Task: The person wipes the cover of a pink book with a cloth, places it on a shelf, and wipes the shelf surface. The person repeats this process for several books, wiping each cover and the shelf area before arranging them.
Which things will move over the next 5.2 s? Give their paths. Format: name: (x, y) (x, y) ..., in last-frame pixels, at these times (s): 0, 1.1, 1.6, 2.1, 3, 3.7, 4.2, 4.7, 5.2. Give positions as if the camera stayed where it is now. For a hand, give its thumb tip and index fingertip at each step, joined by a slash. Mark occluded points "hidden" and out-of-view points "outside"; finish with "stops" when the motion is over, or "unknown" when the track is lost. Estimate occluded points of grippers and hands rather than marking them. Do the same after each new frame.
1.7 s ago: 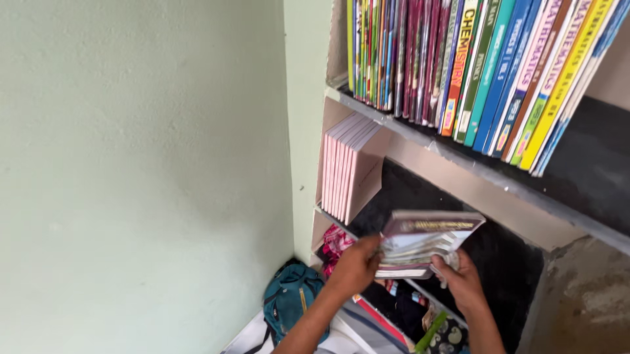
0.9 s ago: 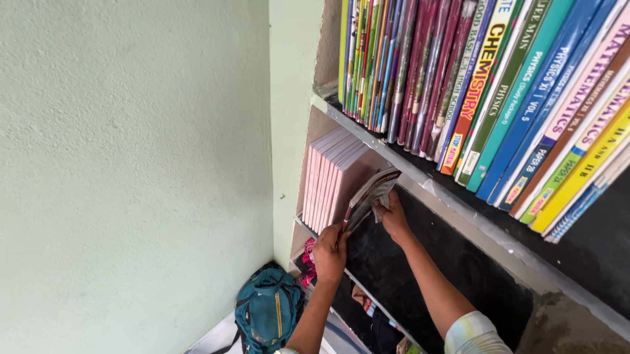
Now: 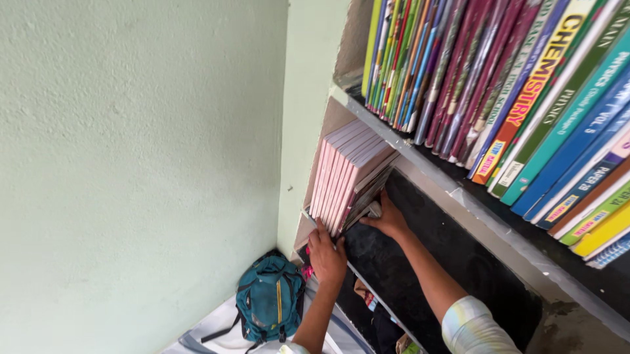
maroon school notebook: (365, 197) (365, 195) (364, 221) stops
maroon school notebook: (439, 75) (439, 75) (439, 75) (439, 75) (439, 75) (456, 12) (452, 36) (391, 91) (268, 203)
small grey cloth: (373, 209) (370, 212) (383, 241) (356, 295) (459, 256) (436, 151) (424, 137) (413, 137) (412, 151)
left hand: (341, 241)/(314, 221) (356, 247)/(322, 232) (349, 268)/(314, 248) (332, 306)/(324, 291) (362, 207)/(359, 190) (422, 109)/(417, 95) (405, 131)/(388, 103) (367, 122)/(339, 54) (210, 205)/(186, 133)
right hand: (361, 222)/(383, 183) (354, 227)/(383, 187) (376, 232)/(383, 224) (362, 291)/(356, 279) (462, 256)/(466, 232) (447, 170)/(455, 150) (436, 156)/(452, 133) (429, 159)/(433, 138) (389, 163)/(401, 133)

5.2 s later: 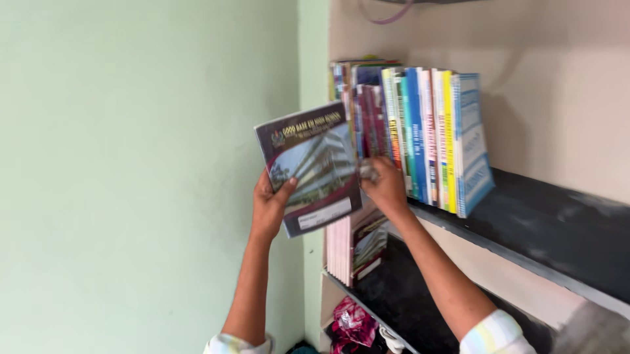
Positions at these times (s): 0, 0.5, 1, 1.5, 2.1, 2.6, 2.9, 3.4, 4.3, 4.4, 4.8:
maroon school notebook: (310, 169) (250, 316) (236, 334) (194, 318) (183, 264) (219, 239) (270, 261) (345, 294) (410, 254) (409, 255) (392, 252)
small grey cloth: (367, 170) (299, 226) (183, 301) (230, 250) (264, 280) (246, 339) (335, 279) (396, 322) (428, 266) (427, 266) (412, 259)
left hand: (292, 182)/(285, 164) (224, 314)/(224, 303) (209, 327)/(211, 318) (166, 321)/(171, 313) (160, 277)/(161, 268) (198, 259)/(196, 251) (239, 264)/(242, 255) (319, 301)/(320, 287) (392, 276)/(386, 273) (390, 274)/(385, 272) (379, 281)/(367, 274)
right hand: (360, 177)/(360, 163) (300, 217)/(295, 206) (200, 293)/(166, 287) (241, 252)/(216, 240) (261, 281)/(259, 262) (254, 340)/(245, 327) (335, 272)/(328, 271) (378, 305)/(376, 293) (425, 265)/(429, 262) (423, 265)/(426, 262) (406, 264)/(410, 252)

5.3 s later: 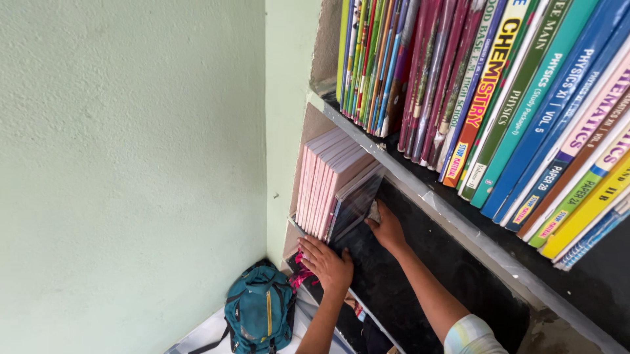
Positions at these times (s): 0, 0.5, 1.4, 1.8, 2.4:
small grey cloth: (374, 211) (375, 213) (382, 259) (331, 311) (325, 338)
left hand: (346, 249)/(306, 236) (349, 251)/(307, 237) (319, 288)/(299, 270) (320, 334)/(326, 312) outside/(323, 333)
right hand: (365, 219)/(374, 197) (366, 222)/(369, 201) (396, 256)/(386, 251) (344, 308)/(335, 294) (341, 339)/(333, 319)

